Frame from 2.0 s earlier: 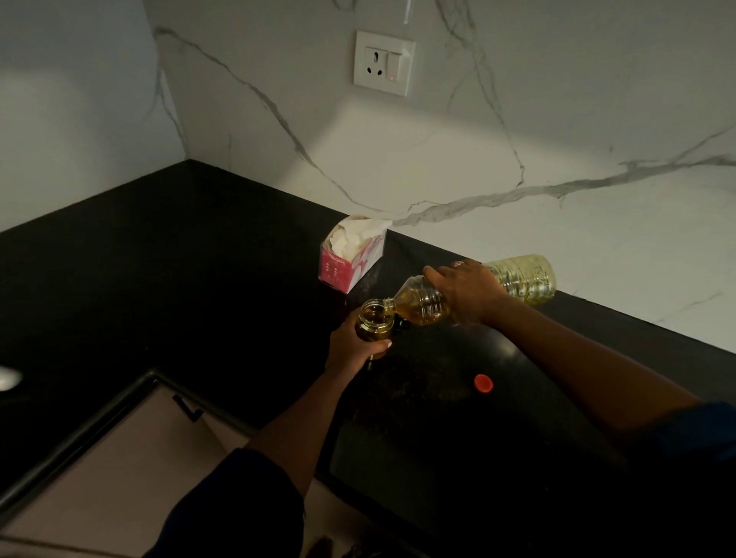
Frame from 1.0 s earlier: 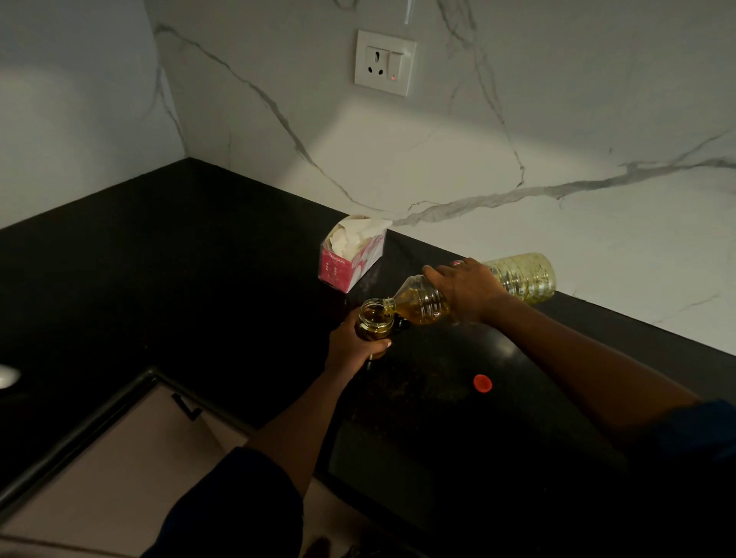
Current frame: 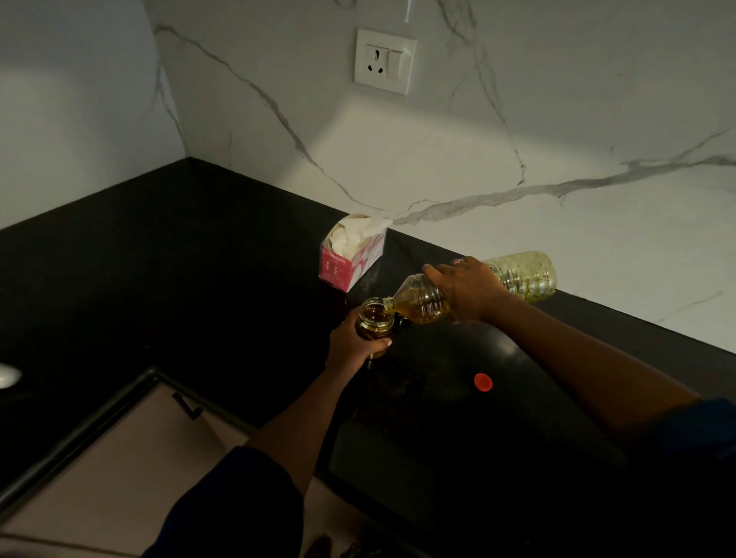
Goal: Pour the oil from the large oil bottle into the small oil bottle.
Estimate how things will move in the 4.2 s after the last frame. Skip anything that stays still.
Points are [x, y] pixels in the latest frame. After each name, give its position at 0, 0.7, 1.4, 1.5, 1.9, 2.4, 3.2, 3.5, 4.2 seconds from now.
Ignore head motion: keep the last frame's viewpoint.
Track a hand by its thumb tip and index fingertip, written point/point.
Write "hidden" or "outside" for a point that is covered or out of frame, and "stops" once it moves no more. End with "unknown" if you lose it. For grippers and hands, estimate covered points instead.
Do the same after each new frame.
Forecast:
large clear plastic oil bottle: [474, 288] [473, 287] [472, 286] [473, 286] [472, 286] [474, 293] [475, 319] [479, 323] [493, 321]
right hand: [446, 317]/[423, 262] [447, 316]/[422, 262] [447, 316]/[421, 262] [447, 316]/[422, 262] [446, 316]/[422, 261] [447, 319]/[425, 265] [444, 342]/[434, 283] [448, 346]/[439, 287] [460, 340]/[461, 283]

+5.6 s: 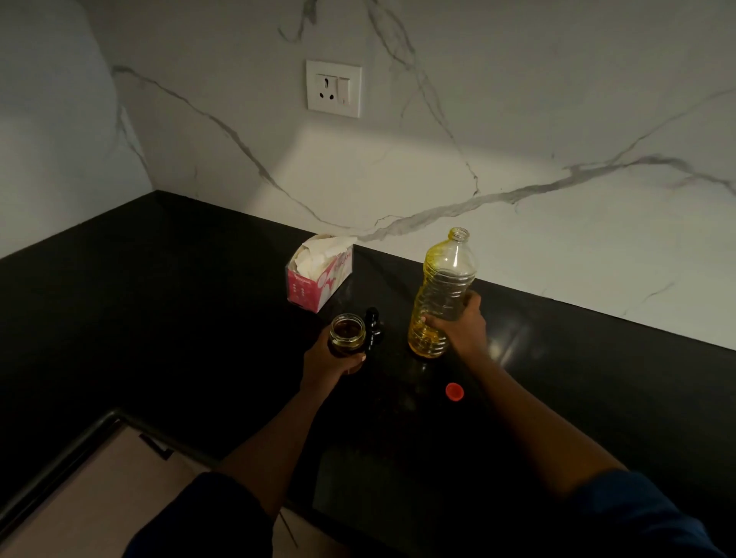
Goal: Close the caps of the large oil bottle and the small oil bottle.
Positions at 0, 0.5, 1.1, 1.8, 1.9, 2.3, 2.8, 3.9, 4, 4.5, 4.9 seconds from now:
small glass oil bottle: [347, 343] [348, 343] [345, 325] stops
red bottle cap: [454, 391] [477, 351] [509, 292] [460, 229] stops
left hand: [366, 359]/[339, 328] [370, 349]/[325, 317] [407, 285]/[361, 257] [475, 266]/[445, 237] [474, 266]/[444, 236] [471, 268]/[444, 237] [469, 267]/[444, 236] [468, 267]/[443, 235] [468, 269]/[442, 236] [460, 270]/[422, 230] [398, 307]/[365, 263]
right hand: [424, 318]/[460, 292] [436, 401]/[443, 370] [486, 287]/[501, 291] [455, 228]/[462, 224] [455, 227]/[462, 224] [457, 234]/[447, 225] [464, 236]/[447, 228] [459, 225]/[457, 215] [458, 231]/[453, 219] [453, 220]/[454, 201] [382, 262]/[385, 247]

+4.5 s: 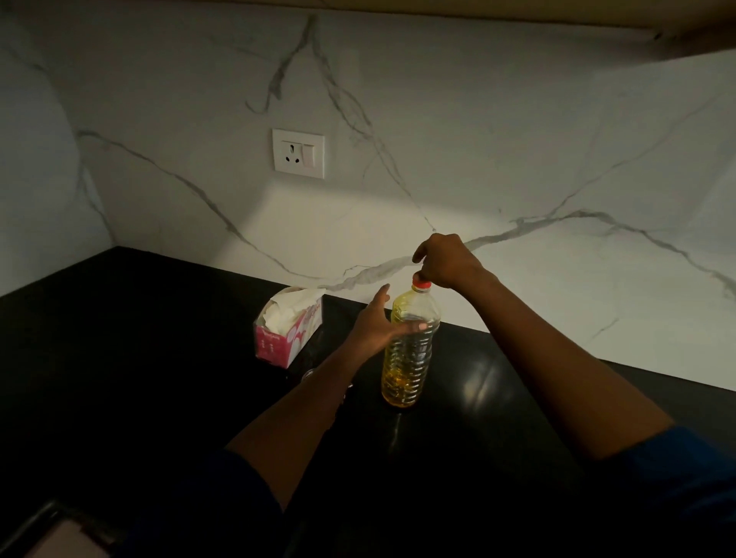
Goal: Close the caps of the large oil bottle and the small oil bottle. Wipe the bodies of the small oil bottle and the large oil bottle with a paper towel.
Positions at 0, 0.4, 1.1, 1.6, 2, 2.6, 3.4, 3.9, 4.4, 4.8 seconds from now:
small glass oil bottle: [315, 386] [315, 386] [313, 396] [313, 396] [312, 406] [311, 407] [311, 409] [312, 408] [308, 402] [303, 390]
black spout cap: [347, 383] [347, 383] [341, 374] [336, 350] [307, 376] [306, 382] [312, 382] [315, 380] [307, 374] [308, 374]
left hand: [425, 321]/[388, 283] [368, 361]/[334, 317] [334, 406]/[317, 370] [333, 409]/[315, 373] [334, 408]/[320, 378] [332, 406]/[318, 377] [335, 410]/[315, 378] [331, 411]/[315, 377] [328, 400]/[304, 369] [324, 403]/[300, 371]
right hand: [415, 275]/[416, 256] [351, 316]/[353, 301] [337, 384]/[338, 360] [328, 358]/[332, 338] [314, 391]/[299, 367] [311, 396]/[298, 371] [312, 406]/[308, 382] [300, 405]/[307, 365] [291, 397]/[301, 367] [312, 322]/[315, 304]

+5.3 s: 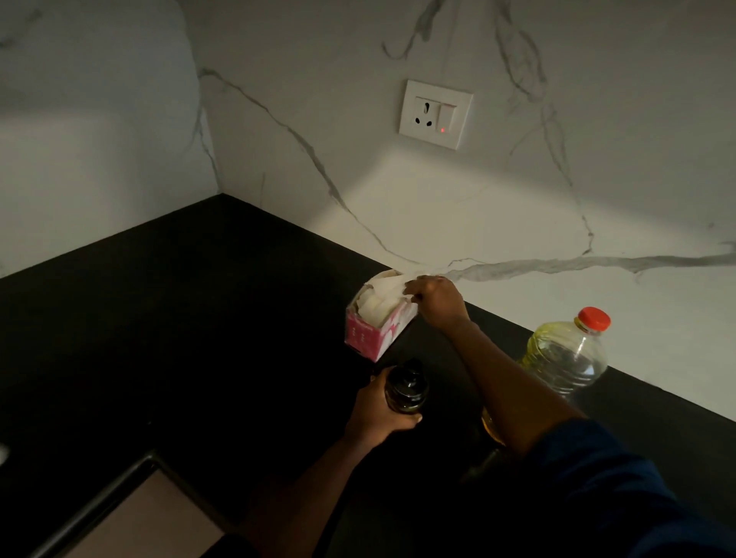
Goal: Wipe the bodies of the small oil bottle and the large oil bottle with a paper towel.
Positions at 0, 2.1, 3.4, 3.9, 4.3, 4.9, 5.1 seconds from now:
small glass oil bottle: [404, 404] [408, 429] [408, 427] [419, 439] [419, 441] [424, 451] [426, 449]
black spout cap: [407, 384] [412, 404] [412, 402] [423, 412] stops
white paper towel: [397, 290] [431, 400] [444, 405] [439, 434] [458, 433] [453, 423] [455, 421]
left hand: [420, 421]/[398, 372] [424, 431]/[395, 396] [424, 430]/[398, 400] [453, 438]/[419, 397] [433, 436]/[417, 402] [433, 412]/[423, 391] [431, 409]/[414, 387]
right hand: [415, 296]/[406, 288] [438, 411]/[442, 391] [449, 420]/[446, 401] [452, 422]/[445, 409] [492, 402]/[485, 400] [459, 413]/[455, 410] [462, 413]/[460, 406]

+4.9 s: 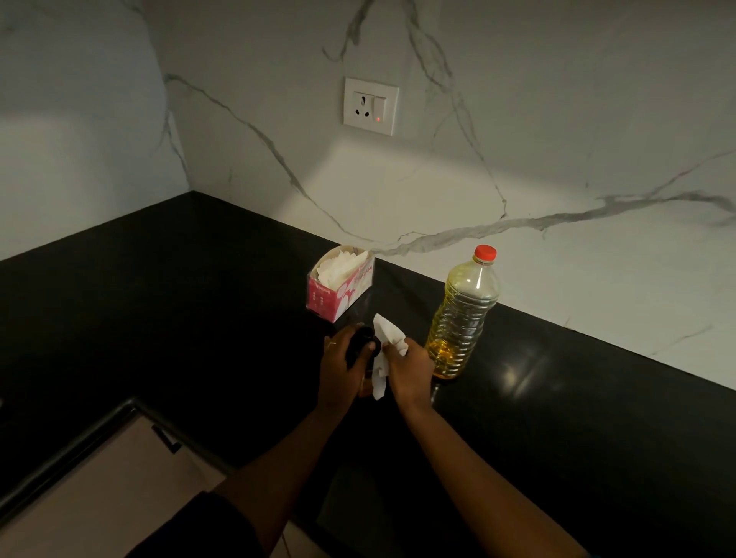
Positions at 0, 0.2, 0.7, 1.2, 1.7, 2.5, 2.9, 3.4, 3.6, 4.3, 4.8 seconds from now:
white paper towel: [385, 349] [388, 347] [376, 339] [382, 336] [374, 350] [371, 350] [367, 350] [378, 344] [378, 340] [378, 341] [388, 340]
left hand: [370, 341]/[362, 328] [369, 340]/[357, 327] [367, 347]/[359, 325] stops
right hand: [391, 341]/[390, 342] [393, 341]/[394, 339] [372, 358]/[370, 334] [370, 362]/[372, 328] [369, 368]/[369, 338] [369, 377]/[370, 341] [351, 399]/[347, 357] [373, 368]/[375, 340] [375, 367]/[373, 346] [369, 389]/[367, 362] [389, 364]/[384, 346]

